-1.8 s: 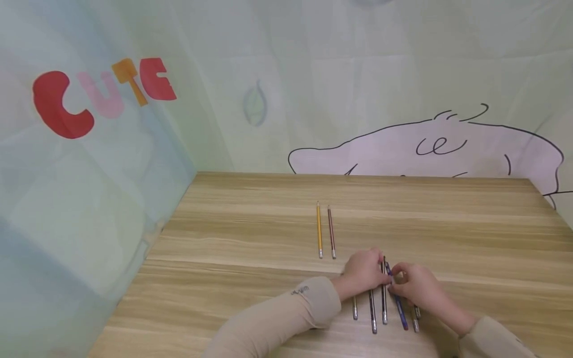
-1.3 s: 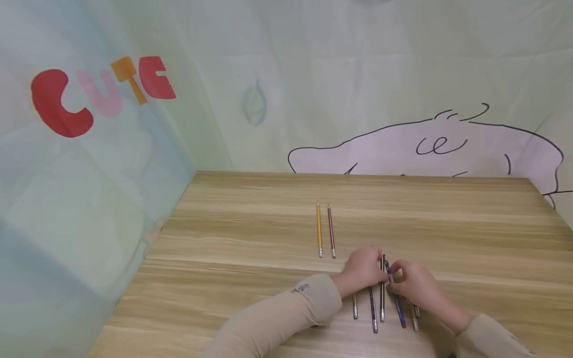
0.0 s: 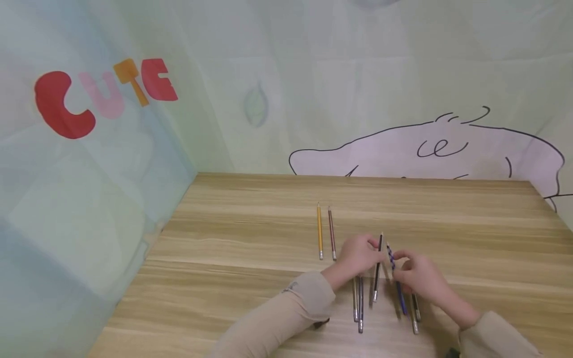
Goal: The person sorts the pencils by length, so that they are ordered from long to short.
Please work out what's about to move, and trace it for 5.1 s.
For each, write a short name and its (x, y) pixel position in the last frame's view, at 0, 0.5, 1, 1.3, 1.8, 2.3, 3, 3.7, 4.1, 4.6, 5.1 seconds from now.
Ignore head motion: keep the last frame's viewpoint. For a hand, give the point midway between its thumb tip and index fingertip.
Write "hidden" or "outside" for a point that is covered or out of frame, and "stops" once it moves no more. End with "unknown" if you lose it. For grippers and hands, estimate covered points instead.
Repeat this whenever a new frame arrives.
black pencil with eraser: (378, 267) (375, 251) (376, 247) (375, 247) (374, 246) (366, 242) (350, 231) (345, 232) stops
blue patterned pencil: (396, 279) (390, 256) (385, 249) (383, 249) (381, 248) (379, 245) (369, 237) (365, 235) (362, 233) (356, 231) (355, 231)
left hand: (371, 252) (365, 237) (365, 232) (365, 232) (364, 232) (356, 228) (338, 217) (333, 219) stops
right hand: (379, 263) (376, 242) (372, 237) (370, 236) (368, 236) (366, 233) (356, 225) (352, 224) (349, 222) (343, 219) (343, 220)

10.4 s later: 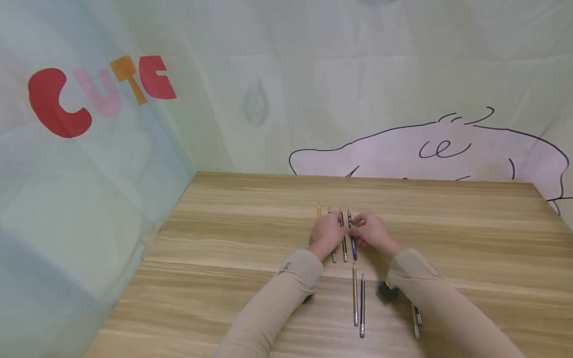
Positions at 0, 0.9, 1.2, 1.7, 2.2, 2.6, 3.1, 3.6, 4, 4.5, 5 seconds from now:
gold pencil with eraser: (415, 320) (415, 320) (415, 320) (415, 320) (415, 320) (415, 320) (415, 320) (415, 320) (415, 320) (415, 320) (410, 308)
left hand: (332, 223) (333, 225) (333, 224) (332, 220) (334, 222) (340, 233) (343, 245) (344, 256) (344, 265) (345, 271) (345, 276)
right hand: (339, 227) (339, 228) (339, 228) (341, 225) (351, 222) (365, 226) (389, 237) (400, 256) (398, 268) (395, 274) (388, 282)

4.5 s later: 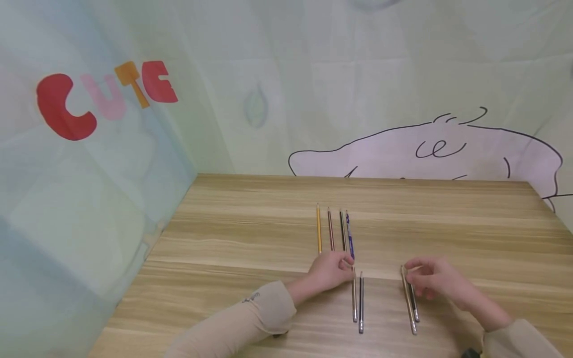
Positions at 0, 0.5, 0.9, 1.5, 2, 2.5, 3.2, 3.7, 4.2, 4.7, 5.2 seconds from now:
gold pencil with eraser: (354, 291) (354, 291) (354, 291) (351, 291) (349, 290) (349, 286) (364, 260) (367, 255) (367, 255) (362, 253) (349, 244)
gold pencil with eraser: (408, 299) (401, 299) (398, 300) (396, 299) (399, 300) (392, 288) (379, 256) (376, 251) (375, 251) (371, 247) (365, 235)
left hand: (343, 269) (343, 273) (346, 276) (344, 276) (343, 277) (343, 272) (354, 247) (356, 241) (356, 241) (351, 239) (337, 231)
right hand: (392, 271) (385, 279) (378, 285) (377, 286) (377, 287) (373, 275) (367, 243) (363, 241) (362, 242) (359, 238) (353, 227)

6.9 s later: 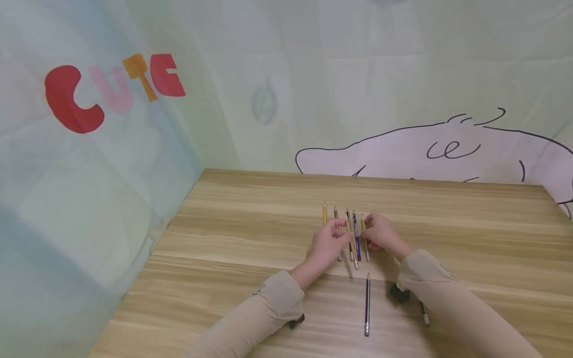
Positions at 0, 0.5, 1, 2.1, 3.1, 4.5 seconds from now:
gold pencil with eraser: (352, 242) (351, 240) (354, 238) (366, 237) stops
left hand: (338, 227) (337, 226) (340, 226) (360, 224) (361, 225) (364, 229)
right hand: (351, 228) (352, 228) (354, 227) (391, 236) (399, 244) (401, 249)

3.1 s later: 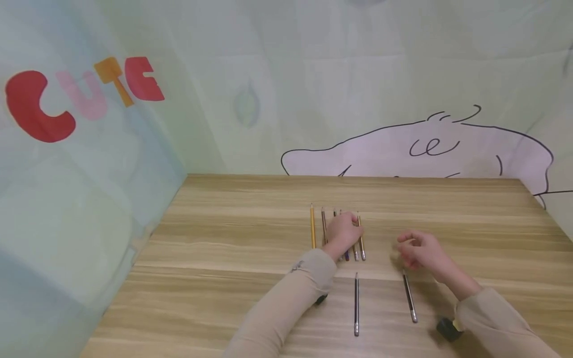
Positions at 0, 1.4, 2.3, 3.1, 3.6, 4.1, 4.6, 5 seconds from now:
left hand: (348, 225) (350, 228) (354, 250) (349, 283) (347, 284) stops
right hand: (385, 242) (388, 247) (396, 271) (391, 280) (392, 280) (392, 282) stops

